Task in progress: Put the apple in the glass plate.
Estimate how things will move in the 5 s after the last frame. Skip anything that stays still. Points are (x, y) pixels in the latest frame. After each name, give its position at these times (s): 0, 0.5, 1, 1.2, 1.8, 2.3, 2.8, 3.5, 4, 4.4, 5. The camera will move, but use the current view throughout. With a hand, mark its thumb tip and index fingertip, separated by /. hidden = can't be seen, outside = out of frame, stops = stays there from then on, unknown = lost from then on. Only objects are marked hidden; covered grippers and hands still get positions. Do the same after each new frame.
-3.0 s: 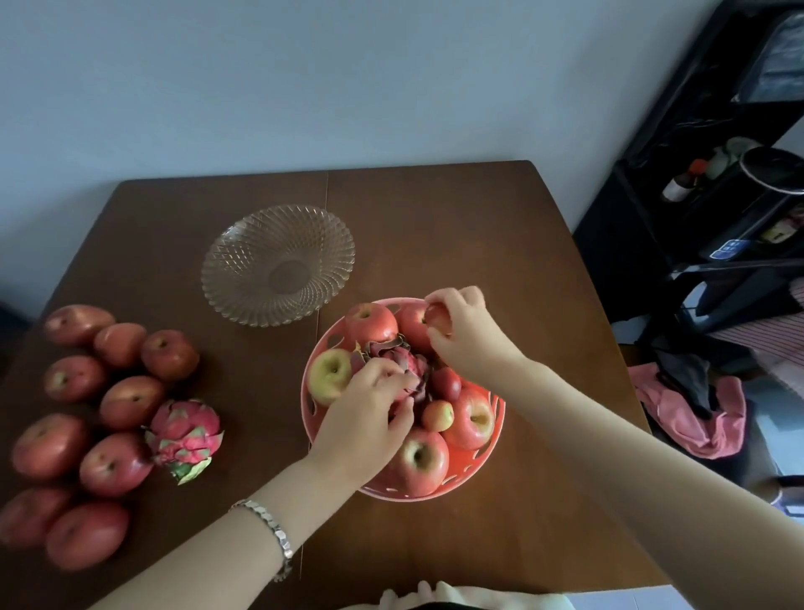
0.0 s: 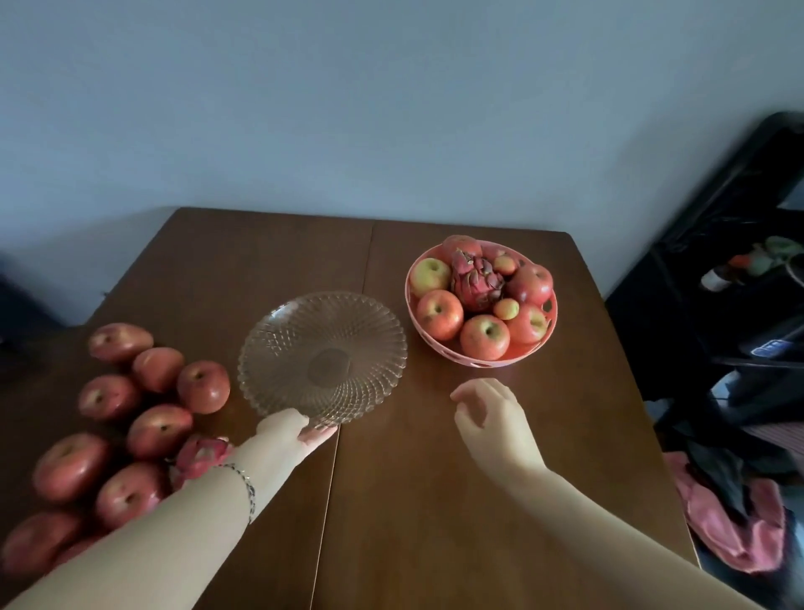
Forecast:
red apple: (160, 431) (160, 431) (160, 431) (160, 431) (234, 426) (302, 420) (329, 456) (318, 462) (335, 462) stops
red apple: (132, 494) (132, 494) (132, 494) (152, 496) (109, 451) (165, 441) (256, 455) (371, 454) (390, 413) (359, 402) (358, 400)
right hand: (460, 403)/(448, 397) (425, 478)/(410, 475) (263, 477)/(261, 448) (151, 499)/(163, 461) (153, 462)/(138, 412) (269, 443)/(309, 390) (299, 469)/(356, 420) (342, 456)/(366, 415) (371, 393)/(398, 399) (342, 395)/(372, 377) (352, 406)/(377, 379)

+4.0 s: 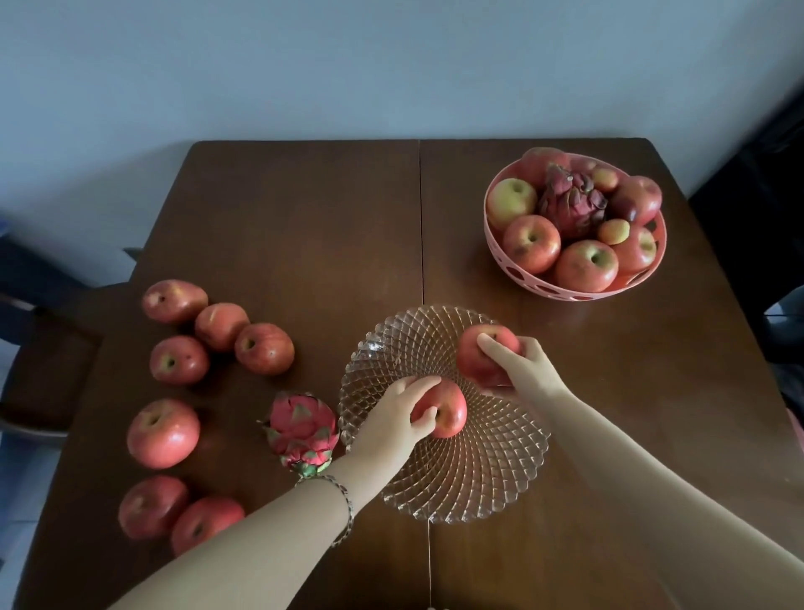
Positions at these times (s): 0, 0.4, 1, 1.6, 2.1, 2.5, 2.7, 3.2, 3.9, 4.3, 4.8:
red apple: (264, 348) (264, 348) (264, 348) (264, 348) (264, 348) (258, 348) (261, 345) (446, 365) (495, 382) stops
red apple: (163, 433) (163, 433) (163, 433) (163, 433) (163, 433) (175, 428) (181, 426) (299, 376) (416, 435) (481, 460) (494, 446)
red apple: (487, 355) (448, 345) stops
left hand: (433, 403)/(439, 372) (438, 406)/(443, 380) (438, 402)/(445, 370) (440, 412)/(430, 377) (313, 362)/(308, 332) (207, 432)/(180, 395) (198, 440)/(183, 392) (331, 403)/(315, 334) (433, 463)/(431, 393) (488, 494)/(501, 401) (455, 436)/(456, 380)
right hand: (473, 336)/(492, 340) (434, 340)/(459, 318) (445, 350)/(465, 320) (451, 356)/(469, 328) (438, 331)/(442, 299) (254, 371)/(258, 308) (245, 373)/(253, 321) (411, 369)/(442, 330) (485, 419)/(499, 342) (452, 467)/(458, 425) (488, 434)/(504, 430)

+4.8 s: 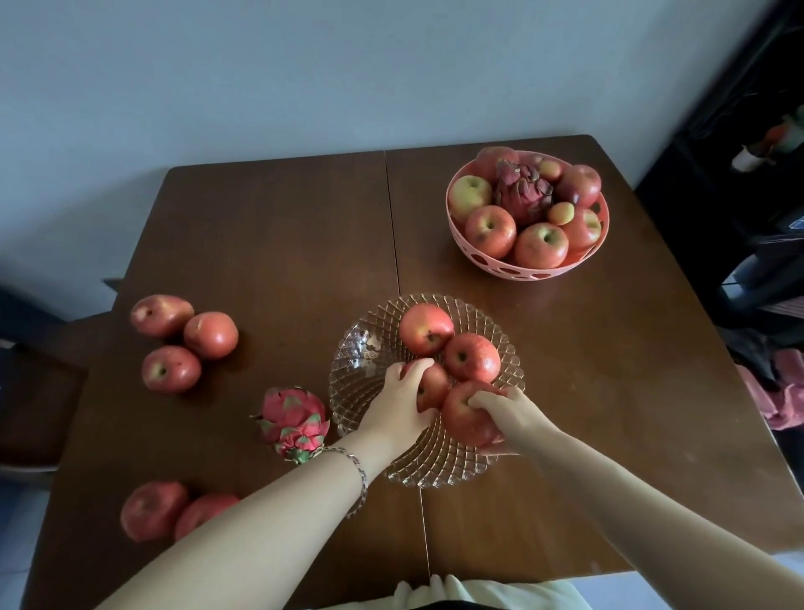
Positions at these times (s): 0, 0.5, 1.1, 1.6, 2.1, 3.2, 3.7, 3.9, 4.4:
red apple: (472, 413) (479, 414) (476, 415) (475, 412) (490, 407) stops
red apple: (155, 511) (155, 511) (155, 511) (155, 511) hidden (303, 411) (339, 419) (339, 418) (353, 415)
red apple: (205, 514) (205, 514) (205, 514) (205, 514) (205, 514) (397, 434) (428, 440) (405, 432) (416, 440)
left hand: (437, 409)/(434, 358) (436, 408)/(431, 362) (437, 409)/(430, 361) (437, 407)/(430, 358) (230, 407)/(229, 388) (335, 391)/(324, 379) (368, 408)/(352, 379) (371, 411)/(351, 381) (382, 406)/(357, 376)
right hand: (466, 402)/(481, 401) (495, 399)/(477, 377) (472, 446)/(487, 387) (449, 442)/(492, 386) (300, 438)/(293, 422) (409, 412)/(362, 395) (399, 473)/(403, 409) (382, 462)/(399, 411) (404, 475)/(412, 426)

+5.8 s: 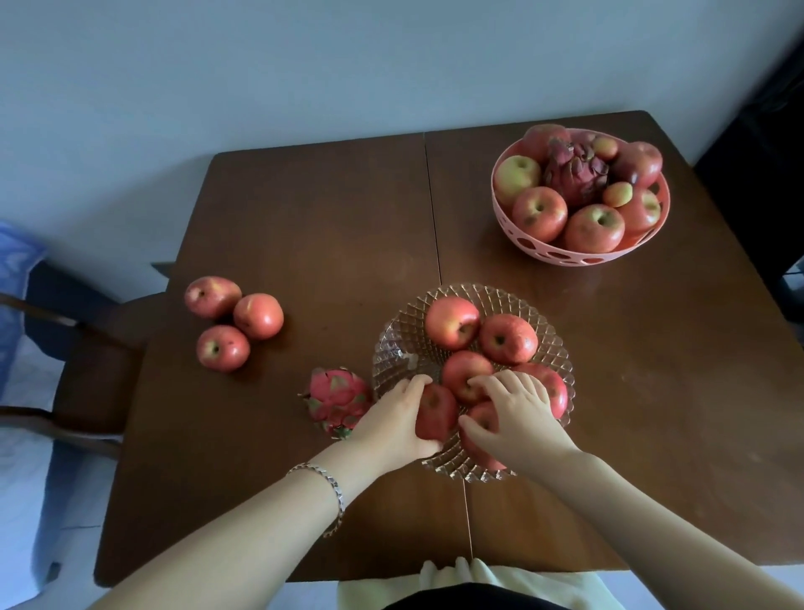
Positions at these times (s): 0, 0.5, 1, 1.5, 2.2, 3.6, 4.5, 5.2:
red apple: (212, 297) (212, 297) (212, 297) (212, 297) (212, 297) (212, 294) (322, 308) (435, 391)
red apple: (258, 316) (258, 316) (258, 316) (258, 316) (258, 316) (258, 316) (422, 292) (447, 328)
red apple: (222, 347) (233, 338) (246, 327) (346, 348) (412, 358) hidden (412, 360) (412, 360)
red apple: (432, 411) (415, 415) (390, 357) (408, 375) (431, 420) (436, 431) stops
left hand: (445, 442)/(434, 376) (262, 339)/(228, 305) (275, 339)/(242, 304) (377, 365)/(347, 312) (436, 376)/(405, 339) (224, 308)/(218, 277) (339, 324)/(319, 274) (456, 413)/(438, 344)
right hand: (456, 415)/(463, 376) (354, 348)/(351, 332) (370, 375)/(365, 350) (414, 402)/(397, 352) (428, 439)/(424, 382) (266, 326)/(266, 291) (392, 294)/(411, 274) (433, 353)/(437, 303)

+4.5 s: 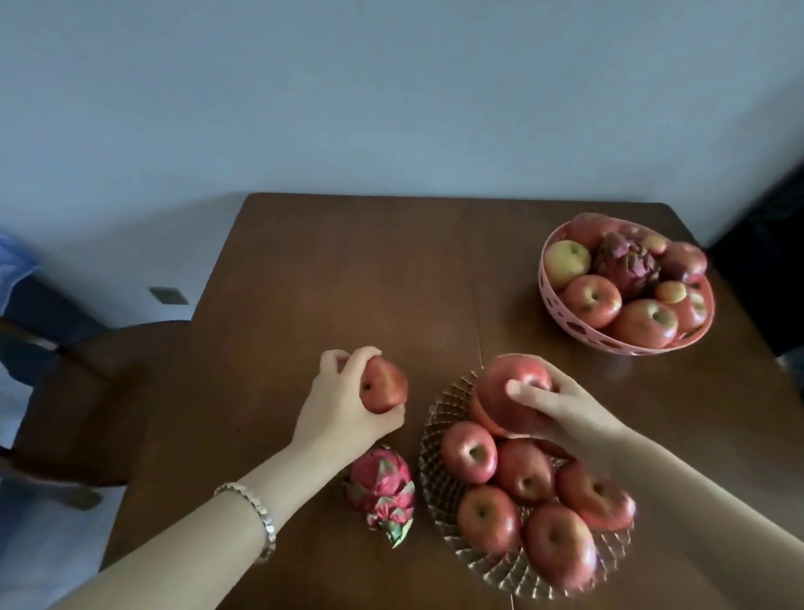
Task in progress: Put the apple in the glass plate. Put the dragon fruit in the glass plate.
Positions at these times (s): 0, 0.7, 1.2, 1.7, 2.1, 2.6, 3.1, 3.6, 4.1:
dragon fruit: (381, 491) (381, 491) (381, 491) (381, 491) (381, 491) (392, 494) (462, 435) (688, 465) (610, 475)
red apple: (379, 385) (495, 488) (513, 488) (511, 491) (512, 494) (507, 481) stops
red apple: (513, 391) (518, 422) (520, 429) (524, 428) (524, 429) (538, 431) (568, 457) (565, 440) (543, 430)
left hand: (404, 409)/(384, 350) (537, 528)/(514, 443) (566, 508)/(507, 449) (540, 479)/(506, 452) (546, 486)/(509, 454) (399, 464)/(340, 457) (470, 405)/(420, 380) (567, 458)/(571, 418) (553, 469)/(524, 404)
right hand: (497, 400)/(490, 365) (504, 450)/(504, 391) (521, 419)/(514, 395) (523, 428)/(515, 391) (529, 415)/(513, 391) (551, 411)/(542, 387) (535, 417)/(526, 369) (653, 449)/(679, 413) (585, 454)/(609, 425)

